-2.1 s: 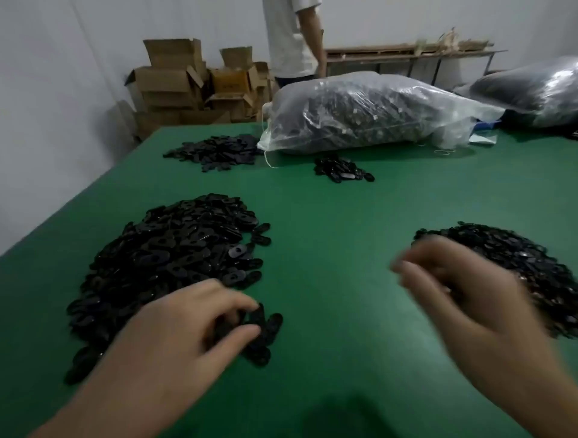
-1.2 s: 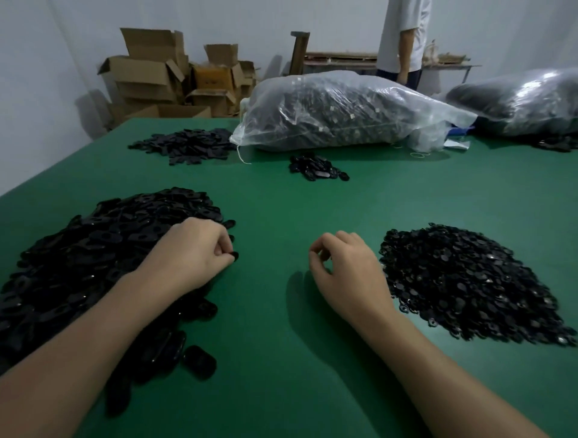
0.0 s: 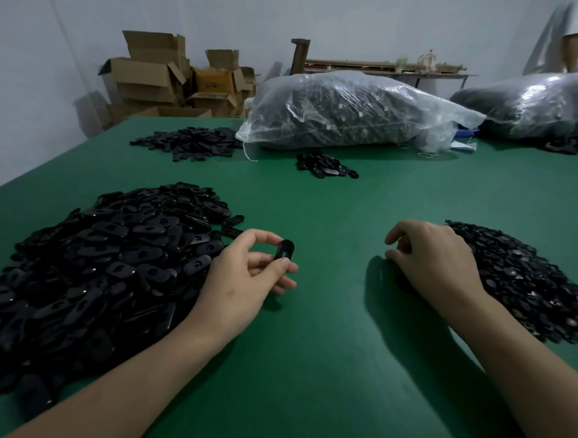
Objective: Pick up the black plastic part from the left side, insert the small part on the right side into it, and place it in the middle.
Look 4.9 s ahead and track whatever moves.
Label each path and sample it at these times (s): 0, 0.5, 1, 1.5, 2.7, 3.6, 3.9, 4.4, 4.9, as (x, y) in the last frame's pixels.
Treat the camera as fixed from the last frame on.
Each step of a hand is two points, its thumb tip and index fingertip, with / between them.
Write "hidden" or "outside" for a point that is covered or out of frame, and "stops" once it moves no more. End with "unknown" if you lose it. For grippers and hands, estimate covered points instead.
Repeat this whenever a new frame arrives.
black oval plastic shell: (284, 252) (289, 257) (290, 250) (281, 250) (295, 257) (275, 237) (290, 247) (282, 256) (299, 269)
small black plastic insert: hidden (313, 250) (311, 251) (303, 262) (304, 266) (312, 255) (314, 249) (315, 249) (310, 255)
left hand: (282, 260)/(279, 246) (286, 263)/(292, 249) (284, 255)/(292, 239) (292, 253)/(298, 243) (294, 258)/(299, 246) (279, 250)/(282, 253) (298, 257)/(300, 264) (292, 262)/(288, 281) (311, 279)/(292, 288)
right hand: (388, 249)/(390, 237) (312, 252)/(316, 246) (315, 255)/(310, 242) (308, 264)/(301, 255) (304, 266)/(301, 245) (315, 257)/(306, 249) (320, 256)/(310, 245) (321, 257)/(314, 247) (313, 259)/(309, 254)

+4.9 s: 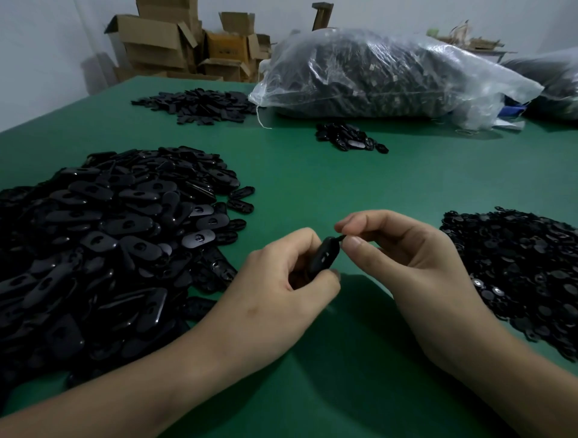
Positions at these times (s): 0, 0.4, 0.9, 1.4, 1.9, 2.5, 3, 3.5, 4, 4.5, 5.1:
black oval plastic shell: (324, 256) (318, 236) (326, 236) (329, 239) (333, 238) (333, 242) (326, 242) (333, 246) (333, 253) stops
left hand: (340, 269)/(314, 280) (319, 244)/(318, 241) (321, 254)/(336, 231) (332, 262)/(337, 230) (331, 255)/(342, 230) (328, 257)/(341, 236) (323, 245)/(332, 236) (333, 264)/(339, 242) (331, 262)/(343, 245) (327, 251)/(341, 239) (328, 258)/(342, 244)
right hand: (347, 244)/(341, 237) (344, 248)/(340, 247) (353, 245)/(343, 234) (342, 248)/(341, 241) (339, 250)/(340, 245) (336, 255)/(344, 253) (339, 250)/(338, 244) (331, 267)/(334, 259) (336, 273)/(341, 265) (336, 274)/(335, 257) (337, 279)/(344, 257)

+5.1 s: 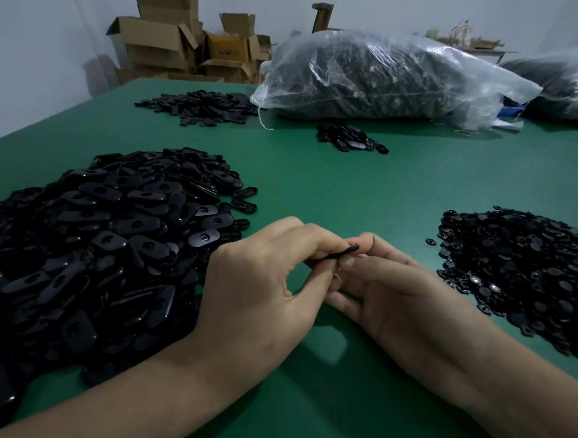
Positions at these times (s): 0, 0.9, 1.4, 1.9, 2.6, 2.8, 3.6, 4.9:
black oval plastic shell: (338, 252) (340, 256) (338, 247) (339, 242) (307, 207) (314, 222) stops
black oval plastic shell: hidden hidden hidden hidden hidden hidden (226, 219) (321, 251)
left hand: (330, 256)/(344, 243) (334, 255)/(346, 242) (331, 255)/(347, 241) (339, 258)/(336, 222) (323, 256)/(333, 247) (319, 250)/(330, 240) (233, 211)/(233, 206) (334, 263)/(338, 243)
right hand: (339, 276)/(345, 255) (341, 270)/(338, 254) (341, 267)/(346, 254) (361, 230)/(354, 246) (316, 209)/(319, 211) (317, 229)/(321, 229) (430, 238)/(427, 236) (343, 249)/(337, 253)

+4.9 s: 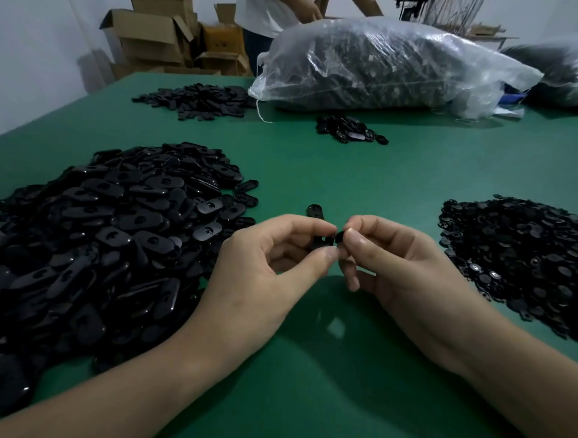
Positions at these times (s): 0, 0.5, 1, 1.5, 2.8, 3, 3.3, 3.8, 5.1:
black oval plastic shell: (322, 242) (314, 246) (314, 241) (319, 232) (332, 245) (334, 245) (334, 245) (340, 246) (336, 256)
left hand: (335, 254)/(339, 234) (331, 249)/(332, 242) (331, 249)/(331, 229) (321, 247)/(331, 214) (330, 260)/(337, 234) (331, 260)/(338, 236) (332, 261)/(338, 238) (332, 258)/(339, 242) (335, 264)/(344, 251)
right hand: (344, 240)/(339, 243) (346, 242)/(339, 260) (346, 249)/(333, 256) (358, 240)/(355, 241) (340, 254)/(346, 255) (341, 253)/(348, 255) (342, 255)/(348, 258) (344, 263)/(350, 251) (348, 272)/(356, 271)

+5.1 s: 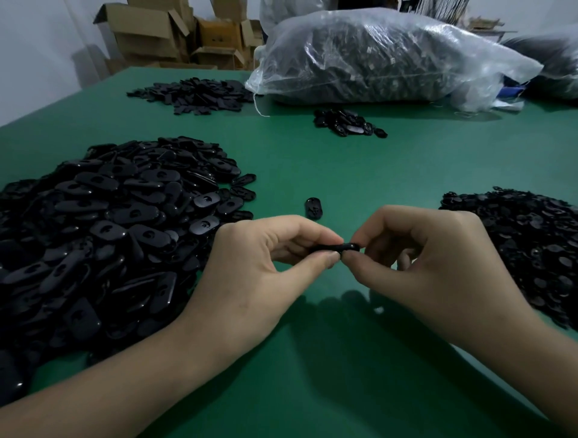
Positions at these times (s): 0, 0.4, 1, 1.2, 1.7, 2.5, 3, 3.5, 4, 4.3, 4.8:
black oval plastic shell: (335, 247) (330, 244) (331, 241) (331, 245) (334, 237) (335, 236) (335, 241) (336, 235) (336, 241) (338, 246) (328, 241)
left hand: (334, 255)/(343, 242) (326, 252)/(336, 240) (329, 249)/(334, 240) (328, 256)/(336, 240) (326, 253)/(332, 235) (324, 246)/(334, 227) (324, 240)/(335, 227) (325, 241)/(337, 219) (325, 238)/(336, 225) (325, 236)/(334, 230) (322, 247)/(334, 234)
right hand: (347, 263)/(355, 262) (343, 253)/(348, 255) (343, 251)/(350, 252) (342, 253)/(345, 250) (333, 259)/(339, 240) (339, 258)/(342, 240) (338, 261)/(343, 246) (339, 257)/(345, 239) (340, 259)/(338, 241) (339, 264)/(344, 248) (336, 251)/(343, 246)

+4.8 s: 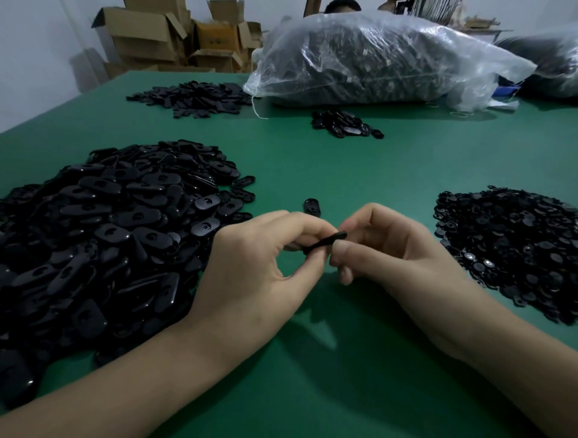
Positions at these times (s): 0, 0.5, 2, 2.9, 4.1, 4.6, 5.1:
black oval plastic shell: (325, 241) (328, 206) (324, 205) (324, 205) (324, 205) (324, 205) hidden
black oval plastic shell: hidden hidden (337, 241) (337, 257) (317, 229) (322, 226) (326, 218)
small black plastic insert: hidden hidden hidden (418, 218) (334, 215) (338, 230) (348, 220)
left hand: (320, 246)/(331, 234) (252, 209)/(250, 186) (337, 252)/(339, 237) (337, 268)/(338, 256) (314, 240)/(326, 216) (321, 240)/(320, 203) (324, 231)/(324, 204)
right hand: (333, 251)/(340, 245) (327, 213)/(336, 212) (439, 213)/(425, 210) (425, 210)/(432, 215) (335, 212)/(340, 211) (347, 231)/(338, 218) (365, 235)/(346, 214)

